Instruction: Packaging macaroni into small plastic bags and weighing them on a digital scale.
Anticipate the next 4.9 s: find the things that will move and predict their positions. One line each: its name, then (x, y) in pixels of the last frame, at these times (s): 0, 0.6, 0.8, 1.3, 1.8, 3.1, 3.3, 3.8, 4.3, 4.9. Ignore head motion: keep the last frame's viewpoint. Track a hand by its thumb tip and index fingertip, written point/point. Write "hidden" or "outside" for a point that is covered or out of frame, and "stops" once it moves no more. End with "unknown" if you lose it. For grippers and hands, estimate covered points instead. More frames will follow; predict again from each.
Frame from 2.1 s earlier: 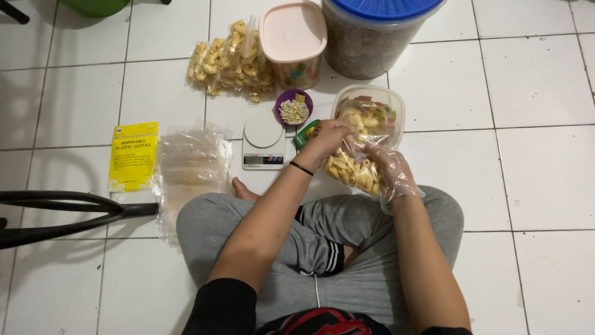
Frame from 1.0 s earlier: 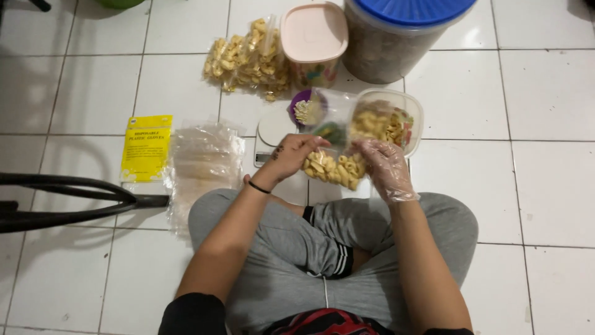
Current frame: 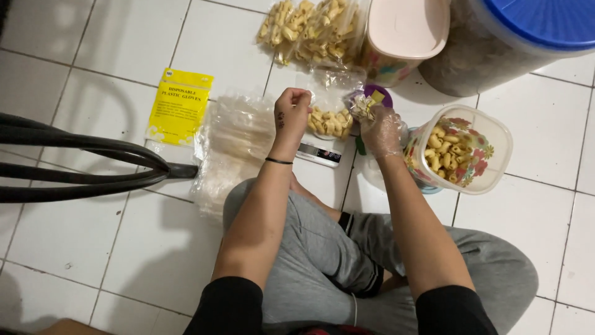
small clear plastic bag of macaroni: (330, 115) (331, 115) (331, 115) (332, 114) (333, 115) (441, 185) (448, 184) (449, 183) (455, 198) (454, 199)
left hand: (309, 94)/(309, 93) (312, 94)/(312, 95) (315, 94)/(315, 95) (316, 93)/(316, 94) (320, 95)/(319, 95) (421, 183)/(415, 165) (446, 184)/(423, 157) (428, 164)/(425, 164) (439, 166)/(434, 172) (433, 161)/(431, 164)
right hand: (363, 121)/(371, 112) (378, 124)/(381, 119) (364, 114)/(373, 104) (353, 107)/(360, 103) (350, 106)/(357, 102) (476, 170)/(466, 167) (454, 187)/(465, 169) (454, 187)/(464, 177) (461, 193)/(468, 189) (498, 185)/(473, 183)

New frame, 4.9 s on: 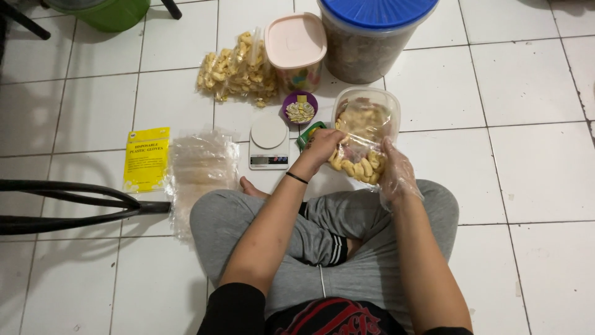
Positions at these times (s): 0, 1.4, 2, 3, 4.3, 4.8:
small clear plastic bag of macaroni: (360, 156) (266, 132) (264, 127) (264, 125) (361, 155) (358, 156)
left hand: (343, 136)/(346, 140) (239, 119)/(240, 119) (242, 116)/(243, 118) (246, 113)/(246, 115) (361, 153)/(353, 147) (353, 144)/(349, 141)
right hand: (384, 134)/(378, 143) (275, 114)/(280, 113) (289, 112)/(300, 101) (279, 101)/(282, 98) (375, 156)/(380, 155) (374, 140)/(376, 149)

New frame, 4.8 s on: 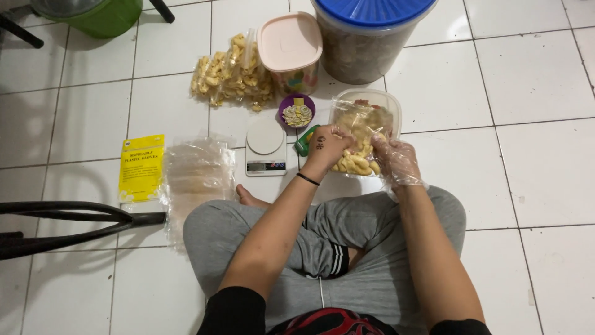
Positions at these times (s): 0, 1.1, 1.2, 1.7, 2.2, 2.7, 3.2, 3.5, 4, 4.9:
small clear plastic bag of macaroni: (358, 154) (351, 163) (348, 164) (335, 164) (291, 148) (263, 137) (259, 135) (259, 135) (259, 135) (254, 132)
left hand: (352, 142)/(349, 139) (346, 148)/(346, 144) (344, 148)/(343, 144) (327, 145)/(329, 140) (272, 144)/(285, 146) (245, 125)/(243, 126) (245, 127)/(244, 127) (258, 139)/(259, 140) (258, 144)/(260, 145) (264, 138)/(267, 141)
right hand: (374, 138)/(376, 147) (385, 131)/(391, 127) (382, 130)/(389, 128) (373, 127)/(375, 125) (309, 129)/(311, 125) (271, 119)/(273, 117) (297, 173)/(303, 165) (303, 193)/(303, 183) (303, 194)/(303, 188) (275, 108)/(281, 101)

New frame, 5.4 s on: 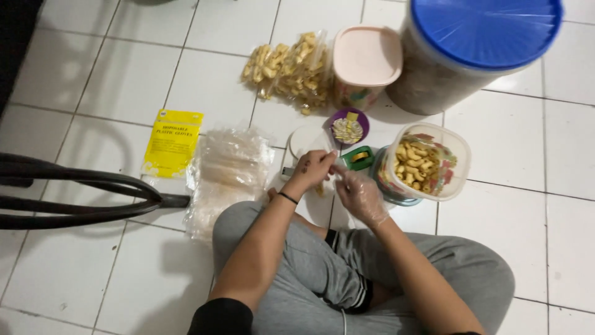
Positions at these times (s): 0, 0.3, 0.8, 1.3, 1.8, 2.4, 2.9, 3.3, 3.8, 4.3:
small clear plastic bag of macaroni: (322, 181) (338, 186) (349, 190) (352, 192) (351, 198) (352, 199) (344, 194) (355, 177) (336, 168) (334, 168)
left hand: (334, 154)/(334, 166) (337, 167)/(336, 179) (356, 170)/(343, 193) (358, 173)/(348, 196) (360, 174)/(350, 197) (355, 184)/(341, 194) (341, 184)/(329, 191) (319, 140)/(327, 155) (317, 139)/(332, 154) (316, 140)/(330, 161)
right hand: (332, 182)/(343, 188) (342, 203)/(343, 179) (355, 191)/(354, 179) (358, 188)/(354, 184) (351, 196)/(354, 184) (361, 191)/(359, 188) (368, 197)/(365, 193) (368, 174)/(361, 165) (365, 170)/(369, 155) (401, 171)/(406, 167)

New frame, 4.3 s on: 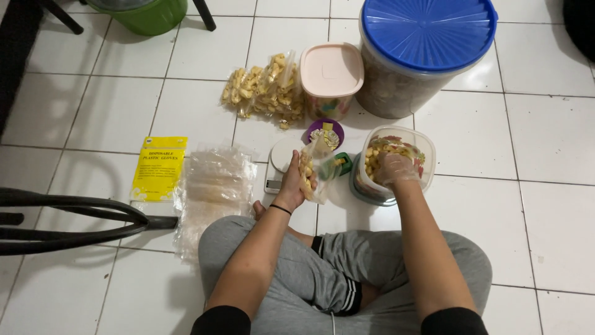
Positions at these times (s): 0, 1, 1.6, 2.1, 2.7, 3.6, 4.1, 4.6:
small clear plastic bag of macaroni: (313, 172) (313, 171) (314, 171) (315, 173) (295, 156) (288, 151) stops
macaroni piece: hidden hidden (383, 148) (334, 159) hidden hidden hidden hidden
left hand: (293, 147)/(308, 166) (293, 147)/(308, 165) (294, 147)/(309, 165) (295, 144)/(314, 163) (263, 150)/(285, 151) (274, 145)/(275, 145) (278, 162)/(271, 164) (279, 160)/(274, 162)
right hand: (379, 171)/(384, 167) (372, 168)/(381, 155) (380, 154)/(385, 150) (329, 165)/(335, 159) (311, 155)/(332, 123) (307, 135)/(312, 97) (331, 203)/(332, 191) (328, 204)/(327, 194)

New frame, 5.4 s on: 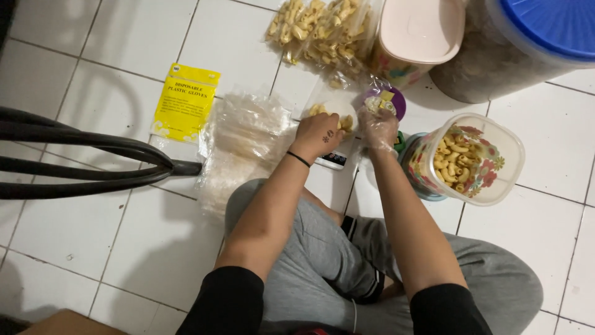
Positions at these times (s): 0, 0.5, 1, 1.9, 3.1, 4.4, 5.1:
small clear plastic bag of macaroni: (332, 113) (348, 122) (397, 170) (414, 183) (450, 199) (366, 149) (342, 131)
macaroni piece: hidden hidden hidden (430, 180) (510, 166) (496, 161) hidden
left hand: (341, 132)/(333, 126) (342, 107)/(324, 90) (387, 161)/(384, 157) (422, 185)/(423, 173) (465, 196)/(478, 154) (365, 140)/(370, 136) (327, 100)/(311, 89)
right hand: (360, 114)/(377, 113) (369, 111)/(370, 112) (445, 150)/(445, 148) (428, 188)/(429, 180) (510, 174)/(518, 175) (500, 169)/(512, 155) (464, 174)/(475, 161)

